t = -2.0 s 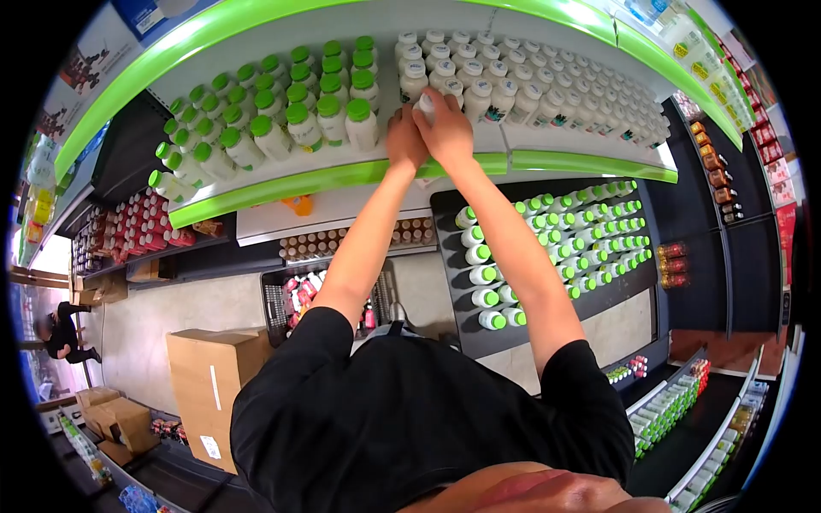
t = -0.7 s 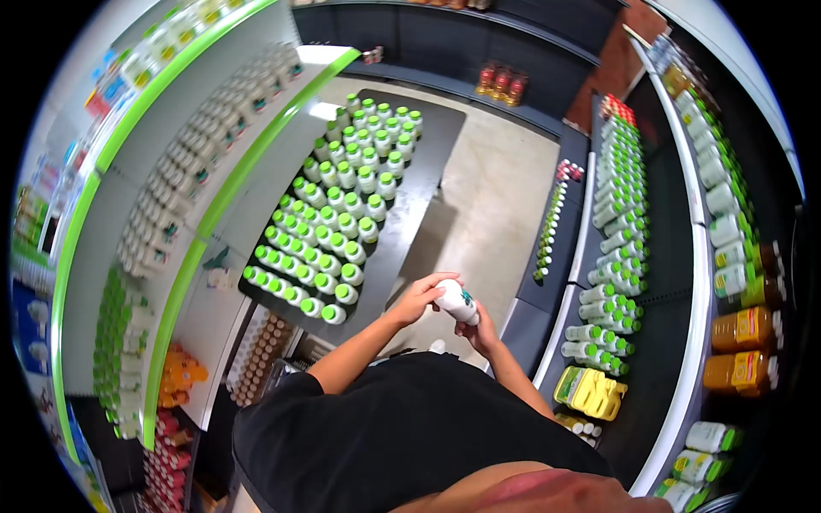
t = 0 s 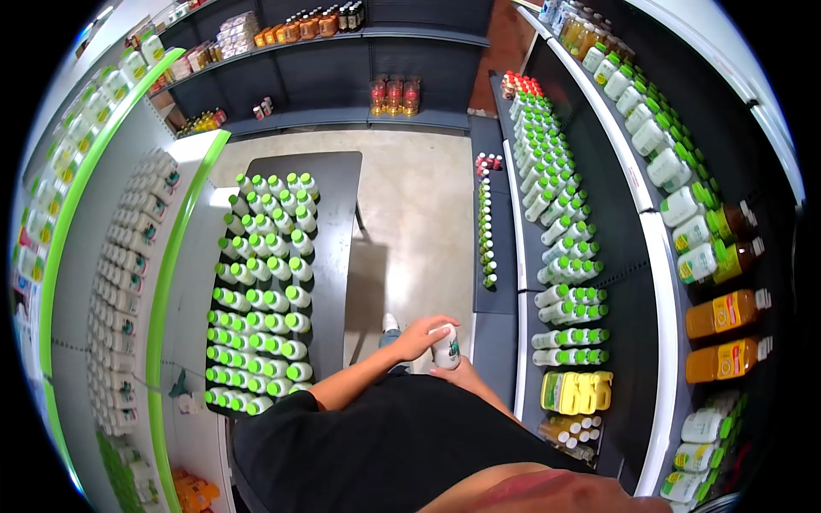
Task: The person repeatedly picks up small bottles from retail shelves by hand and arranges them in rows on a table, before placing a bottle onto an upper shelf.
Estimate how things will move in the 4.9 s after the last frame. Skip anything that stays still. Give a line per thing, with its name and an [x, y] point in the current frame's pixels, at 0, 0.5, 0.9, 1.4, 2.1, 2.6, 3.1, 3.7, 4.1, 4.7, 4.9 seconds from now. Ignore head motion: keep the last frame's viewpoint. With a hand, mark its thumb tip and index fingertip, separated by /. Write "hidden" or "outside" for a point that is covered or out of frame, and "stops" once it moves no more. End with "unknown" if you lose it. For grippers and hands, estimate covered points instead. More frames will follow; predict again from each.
small white bottle with teal label: [445, 346] [382, 222] [387, 207] [389, 132] [413, 83] [436, 55] [418, 33] [383, 27] [375, 20] stops
left hand: [449, 330]/[457, 325] [374, 204]/[374, 198] [381, 185]/[377, 184] [389, 110]/[383, 111] [413, 66]/[407, 68] [433, 43]/[429, 45] [414, 29]/[409, 30] [379, 26]/[375, 26] [374, 19]/[370, 18] stops
right hand: [431, 370]/[435, 363] [371, 240]/[377, 244] [378, 220]/[383, 225] [386, 144]/[389, 147] [410, 87]/[411, 90] [439, 52]/[438, 54] [423, 27]/[422, 27] [384, 19]/[384, 19] [375, 13]/[375, 12] stops

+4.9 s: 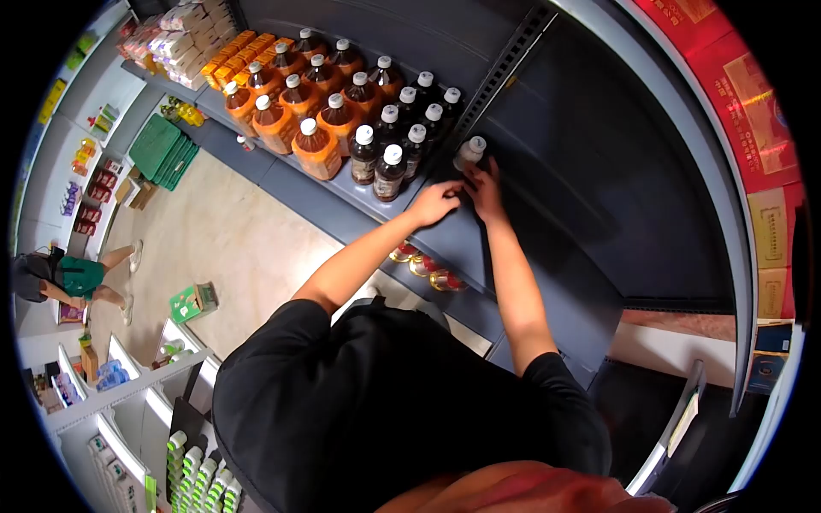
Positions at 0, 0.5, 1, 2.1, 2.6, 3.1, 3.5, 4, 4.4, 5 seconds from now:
left hand: [456, 204]/[459, 184] [337, 355]/[336, 356] [392, 422]/[390, 422] [405, 488]/[406, 484] [370, 507]/[369, 502] outside outside unknown
right hand: [476, 173]/[486, 160] [448, 276]/[446, 268] [422, 307]/[421, 300] unknown

